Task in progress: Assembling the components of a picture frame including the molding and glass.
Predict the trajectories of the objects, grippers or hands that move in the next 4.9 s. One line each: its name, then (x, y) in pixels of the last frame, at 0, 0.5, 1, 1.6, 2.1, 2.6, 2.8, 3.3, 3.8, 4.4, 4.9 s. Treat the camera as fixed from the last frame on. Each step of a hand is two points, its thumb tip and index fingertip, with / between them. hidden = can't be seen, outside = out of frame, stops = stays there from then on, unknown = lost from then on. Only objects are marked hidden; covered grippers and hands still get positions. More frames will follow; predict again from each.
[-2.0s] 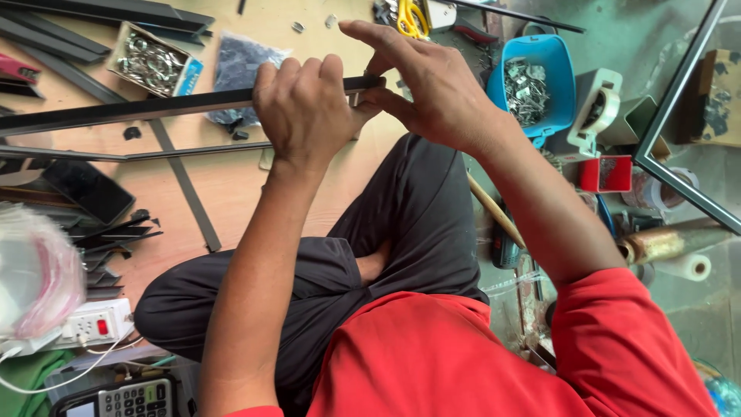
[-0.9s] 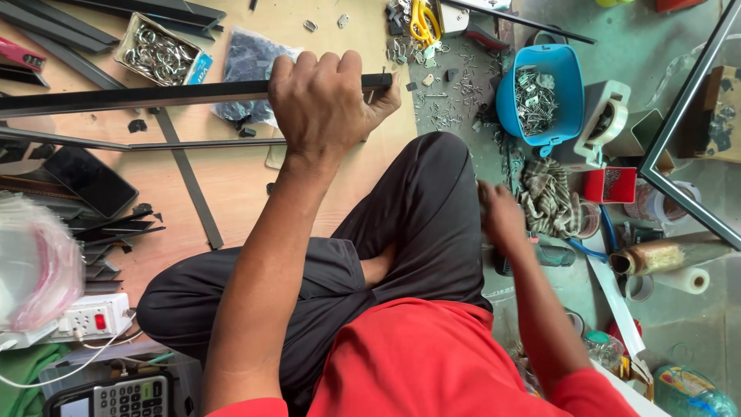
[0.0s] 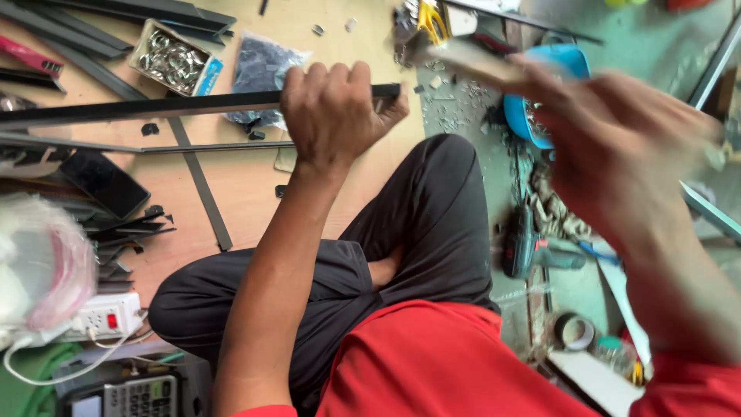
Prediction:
black picture frame: (203, 107) (199, 107) (198, 106) (253, 94) (249, 96) (251, 99) (252, 100) (231, 105) (195, 112) (203, 107) (208, 107)
wooden-handled hammer: (486, 70) (450, 90) (497, 76) (501, 189) stops
left hand: (413, 82)/(353, 93) (416, 88)/(355, 99) (407, 85)/(350, 97) (377, 94)/(372, 77) (373, 99)/(369, 77) (373, 102)/(369, 82) (373, 102)/(368, 82) (373, 104)/(365, 87) (374, 98)/(359, 94) (380, 106)/(359, 91) (408, 118)/(355, 92)
right hand: (533, 112)/(509, 73) (509, 137)/(497, 107) (529, 124)/(527, 90) (536, 111)/(539, 111) (529, 125)/(530, 120) (554, 110)/(553, 105) (558, 104)/(557, 102) (553, 100)/(552, 88) (405, 70)/(400, 68) (389, 86)/(392, 85) (414, 82)/(420, 57)

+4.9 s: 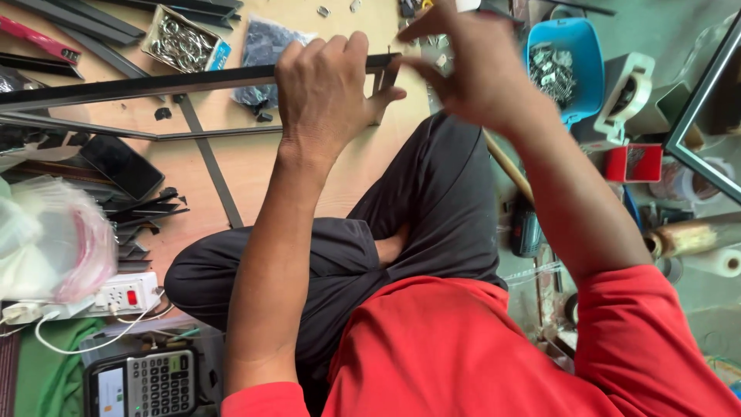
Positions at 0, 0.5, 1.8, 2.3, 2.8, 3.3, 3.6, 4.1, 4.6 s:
black picture frame: (203, 83) (211, 78) (211, 86) (210, 87) (202, 92) (280, 101) (265, 143) (208, 83) (154, 95)
wooden-handled hammer: (507, 166) (488, 143) (446, 62) (442, 53) (445, 67) (515, 173) (501, 198) stops
left hand: (408, 93)/(352, 66) (415, 82)/(348, 71) (413, 58)/(357, 75) (413, 59)/(355, 76) (411, 65)/(357, 81) outside outside (77, 163)/(95, 159) (316, 98)/(306, 63)
right hand: (412, 51)/(417, 24) (490, 155)/(496, 140) (524, 116)/(505, 84) (514, 80)/(501, 37) (504, 100)/(484, 55) (517, 184)/(523, 164) (499, 103)/(517, 67) (457, 77)/(457, 73) (368, 87)/(372, 82)

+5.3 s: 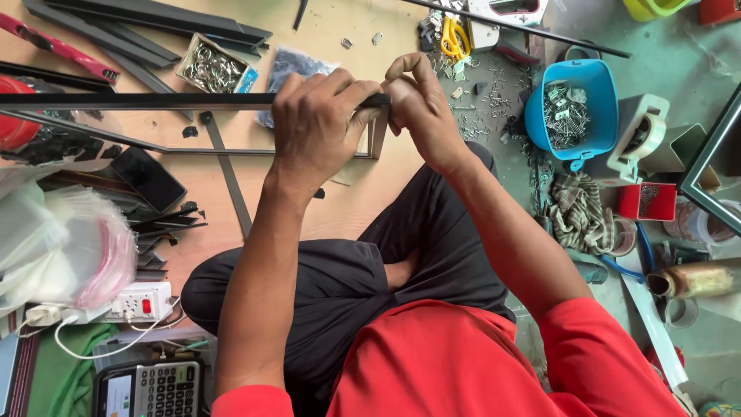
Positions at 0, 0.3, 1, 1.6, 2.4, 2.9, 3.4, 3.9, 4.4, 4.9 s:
black picture frame: (203, 104) (204, 102) (209, 106) (205, 108) (209, 111) (245, 113) (258, 114) (260, 113) (233, 112) (210, 114)
left hand: (378, 109)/(374, 87) (376, 108)/(371, 85) (395, 134)/(361, 87) (397, 101)/(350, 106) (400, 108)/(351, 116) (391, 109)/(344, 121) (385, 109)/(337, 125) (386, 108)/(338, 124) (386, 108)/(339, 123) (389, 106)/(346, 119)
right hand: (391, 84)/(394, 75) (394, 87)/(390, 77) (390, 88)/(395, 69) (377, 109)/(375, 86) (427, 103)/(421, 80) (553, 126)/(556, 119) (555, 114)/(555, 105) (586, 105)/(589, 106) (546, 87)/(539, 78) (384, 103)/(387, 103)

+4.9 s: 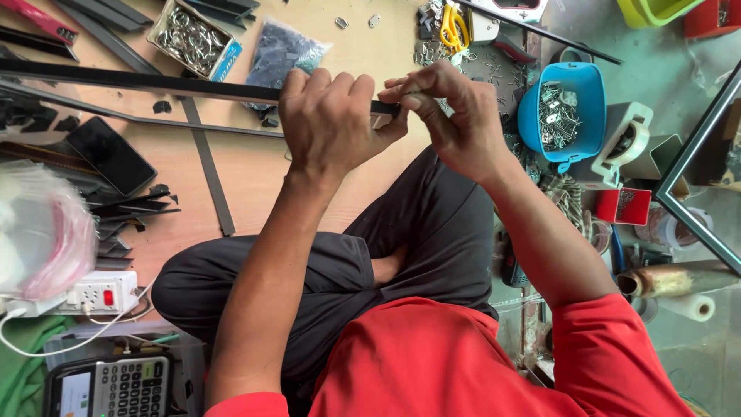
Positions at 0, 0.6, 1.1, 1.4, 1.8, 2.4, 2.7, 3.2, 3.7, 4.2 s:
wooden-handled hammer: (517, 222) (517, 222) (517, 222) (517, 222) (512, 212) (515, 106) (467, 99) (477, 112) (483, 118) (535, 89)
left hand: (405, 97)/(356, 108) (416, 103)/(361, 105) (424, 112)/(360, 102) (426, 109)/(364, 100) (413, 97)/(362, 102) (416, 101)/(363, 110) (412, 96)/(361, 105) (423, 107)/(358, 109) (417, 110)/(356, 116) (418, 94)/(363, 104)
right hand: (404, 95)/(407, 95) (400, 98)/(399, 98) (384, 124)/(381, 68) (393, 122)/(390, 54) (498, 200)/(512, 182) (560, 140)/(568, 104) (612, 134)/(612, 110) (553, 166)/(528, 146) (530, 157)/(503, 117) (547, 140)/(554, 106)

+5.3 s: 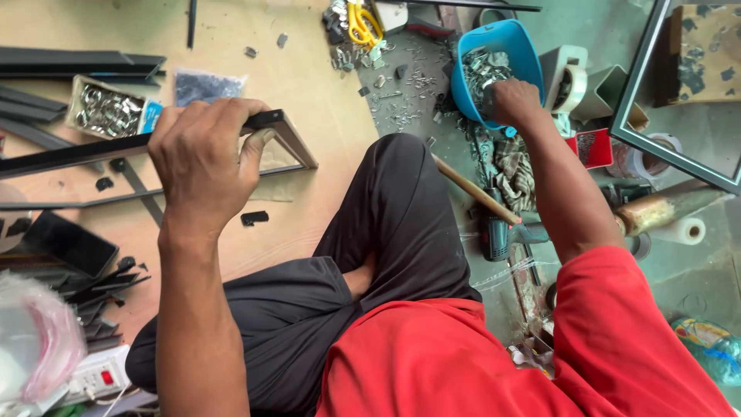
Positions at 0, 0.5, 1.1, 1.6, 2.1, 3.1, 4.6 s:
black picture frame: (139, 147) (143, 150) (93, 170) (83, 176) (92, 174) (94, 176) (119, 201)
left hand: (269, 133)/(258, 119) (271, 137)/(257, 122) (271, 145)/(256, 125) (274, 137)/(256, 134) (279, 145)/(258, 134) (327, 143)/(261, 148) (298, 124)/(260, 141)
right hand: (489, 102)/(489, 101) (489, 90)/(488, 88) (467, 78)/(473, 66) (296, 114)/(294, 111) (288, 120)/(290, 122) (429, 121)/(430, 95) (436, 154)/(406, 141)

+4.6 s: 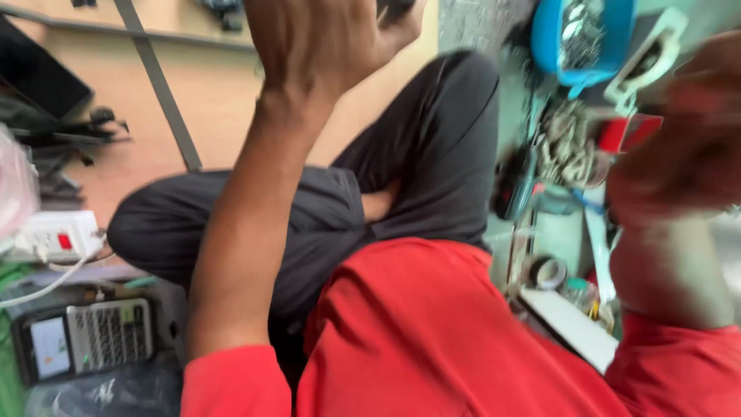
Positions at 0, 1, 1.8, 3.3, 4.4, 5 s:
black picture frame: (174, 35) outside (556, 34) hidden hidden hidden
small box of metal rings: outside outside hidden (40, 20) (81, 26) (81, 26)
left hand: (415, 8)/(362, 15) (414, 30)/(354, 32) outside (124, 62)/(104, 30) outside (241, 33)/(202, 22)
right hand: (578, 93)/(555, 66) (537, 87)/(539, 36) (519, 133)/(525, 119) (516, 93)/(541, 73) (436, 89)/(448, 61) (339, 31)/outside

